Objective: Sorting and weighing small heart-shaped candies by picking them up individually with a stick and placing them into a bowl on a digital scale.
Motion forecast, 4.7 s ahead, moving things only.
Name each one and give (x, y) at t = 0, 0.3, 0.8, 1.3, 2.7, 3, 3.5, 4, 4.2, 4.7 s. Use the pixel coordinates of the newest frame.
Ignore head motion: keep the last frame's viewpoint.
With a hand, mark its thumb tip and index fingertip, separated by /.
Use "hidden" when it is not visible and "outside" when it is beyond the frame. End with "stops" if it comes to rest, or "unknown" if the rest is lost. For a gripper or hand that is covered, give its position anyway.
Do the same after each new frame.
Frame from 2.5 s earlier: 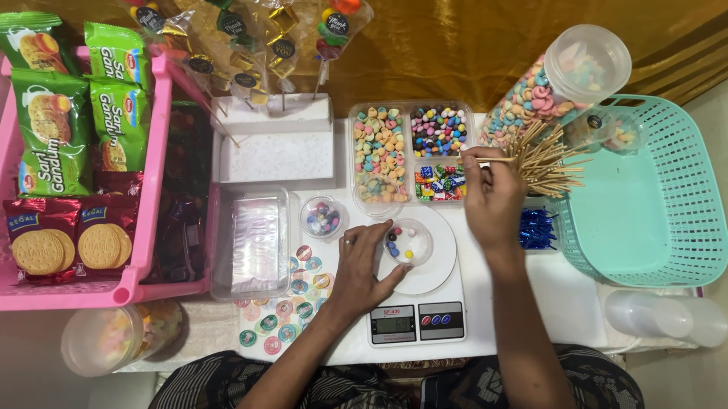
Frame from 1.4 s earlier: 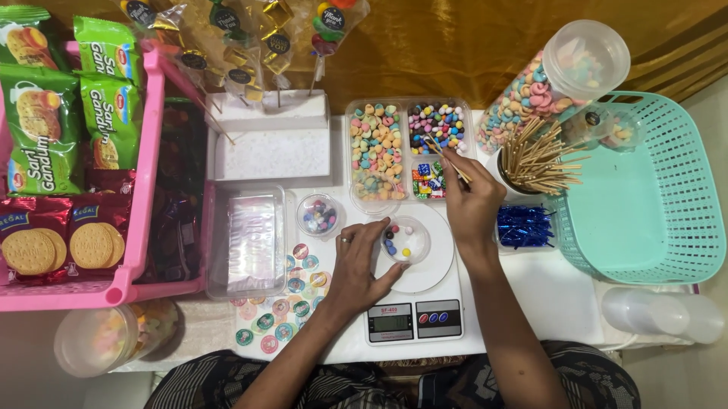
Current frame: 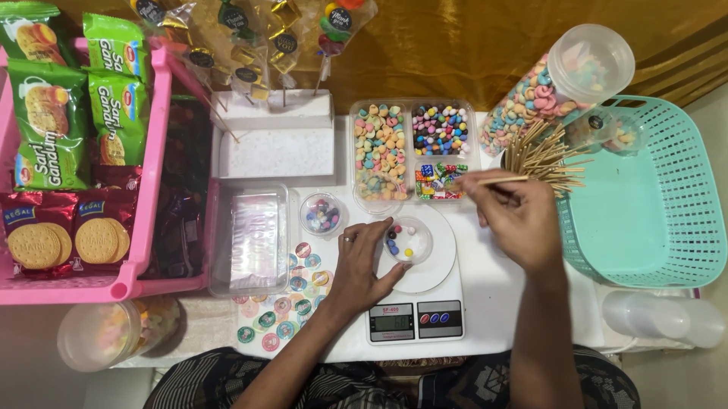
pair of wooden sticks: (483, 182) (446, 216) (461, 166) (457, 161) (448, 219) (481, 176) (450, 154) stops
right hand: (464, 187)/(458, 179) (444, 219)/(432, 214) (451, 163)/(449, 150) (450, 158)/(450, 146) (445, 228)/(434, 220) (462, 181)/(457, 170) (446, 158)/(443, 147) (442, 156)/(438, 145) (443, 156)/(439, 145) (452, 154)/(446, 143)

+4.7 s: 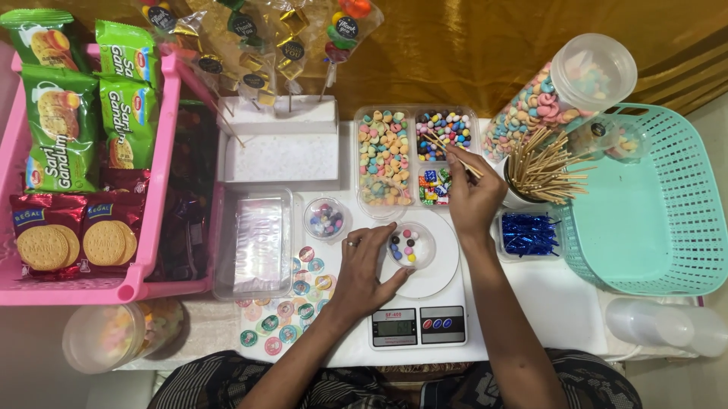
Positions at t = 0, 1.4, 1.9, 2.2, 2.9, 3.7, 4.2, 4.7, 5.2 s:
pair of wooden sticks: (454, 156) (467, 159) (461, 159) (461, 154) (473, 214) (459, 148) (428, 142) (430, 138) (434, 134)
green candy: hidden hidden hidden hidden (415, 232) (415, 253) stops
right hand: (455, 156)/(449, 146) (465, 162)/(468, 145) (454, 160)/(454, 145) (458, 162)/(457, 146) (475, 220)/(461, 219) (452, 157)/(455, 138) (421, 139)/(420, 126) (423, 136)/(420, 123) (423, 133)/(422, 125)

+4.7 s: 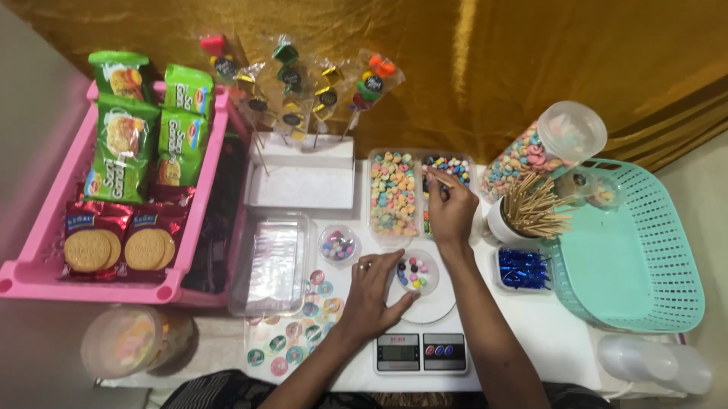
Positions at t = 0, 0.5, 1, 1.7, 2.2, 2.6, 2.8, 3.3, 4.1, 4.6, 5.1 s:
pair of wooden sticks: (438, 182) (441, 179) (480, 206) (480, 217) (472, 213) (474, 217) (468, 214) (472, 212) (469, 209) (465, 206) (461, 204)
right hand: (432, 180)/(429, 169) (432, 177)/(430, 171) (476, 209)/(478, 197) (469, 215)/(471, 199) (467, 215)/(471, 199) (471, 216)/(474, 198) (464, 215)/(465, 201) (470, 217)/(470, 195) (464, 210)/(466, 196) (463, 209)/(461, 201) (457, 209)/(459, 199)

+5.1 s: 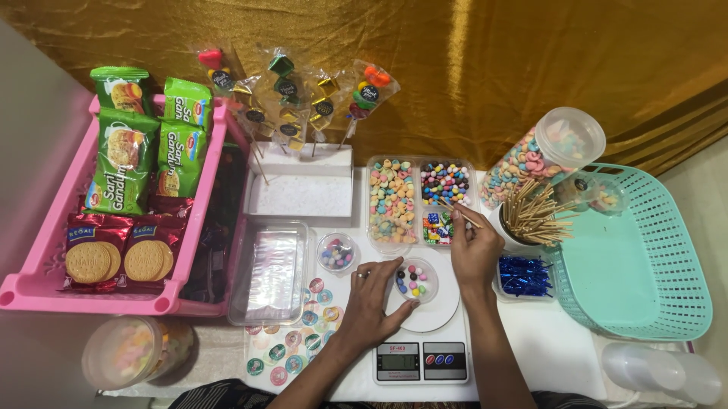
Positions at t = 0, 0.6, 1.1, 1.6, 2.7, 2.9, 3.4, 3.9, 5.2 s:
pair of wooden sticks: (460, 211) (460, 211) (479, 215) (455, 213) (487, 246) (464, 269) (467, 209) (453, 211) (446, 210)
light blue candy: hidden hidden hidden hidden (425, 249) (417, 286) (416, 293) stops
right hand: (456, 216)/(458, 206) (456, 216)/(458, 206) (471, 214)/(469, 203) (452, 218)/(451, 205) (487, 252)/(477, 244) (465, 275)/(454, 269) (463, 215)/(462, 201) (450, 215)/(451, 204) (447, 218)/(441, 201)

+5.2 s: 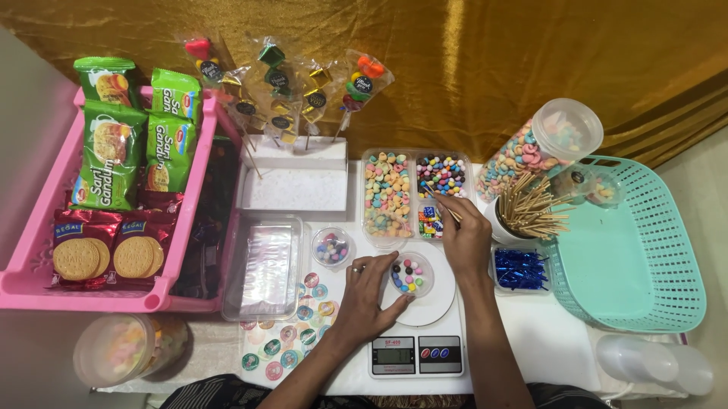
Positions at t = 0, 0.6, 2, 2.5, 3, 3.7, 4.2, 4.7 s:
pair of wooden sticks: (442, 203) (441, 203) (455, 247) (454, 255) (447, 251) (442, 199) (437, 195) (443, 194)
teal candy: hidden hidden (411, 257) (402, 272) (402, 272) hidden hidden hidden
right hand: (443, 211)/(437, 194) (443, 213)/(437, 195) (458, 252)/(445, 246) (456, 261)/(444, 255) (447, 255)/(437, 253) (439, 205)/(442, 190) (433, 202)/(433, 186) (440, 199)/(440, 186)

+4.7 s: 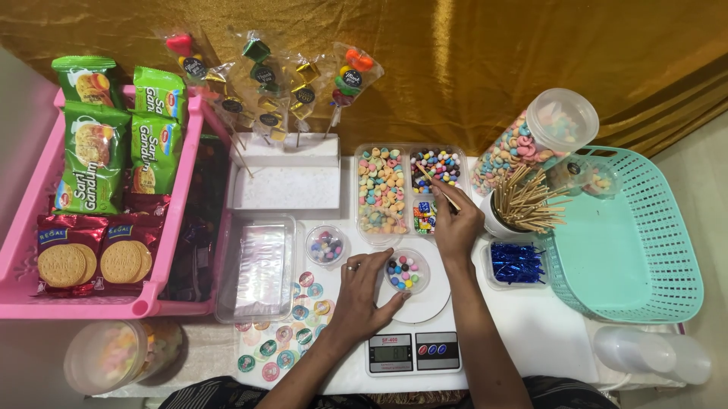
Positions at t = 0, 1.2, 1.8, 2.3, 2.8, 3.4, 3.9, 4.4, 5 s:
pair of wooden sticks: (438, 187) (444, 185) (452, 269) (445, 198) (439, 194) (476, 217) (452, 250) (478, 202) (452, 202)
right hand: (436, 193)/(435, 180) (441, 190)/(443, 176) (455, 279)/(443, 266) (439, 199)/(441, 183) (435, 196)/(432, 184) (461, 221)/(456, 212) (456, 254)/(444, 243) (467, 203)/(464, 189) (448, 201)/(447, 188)

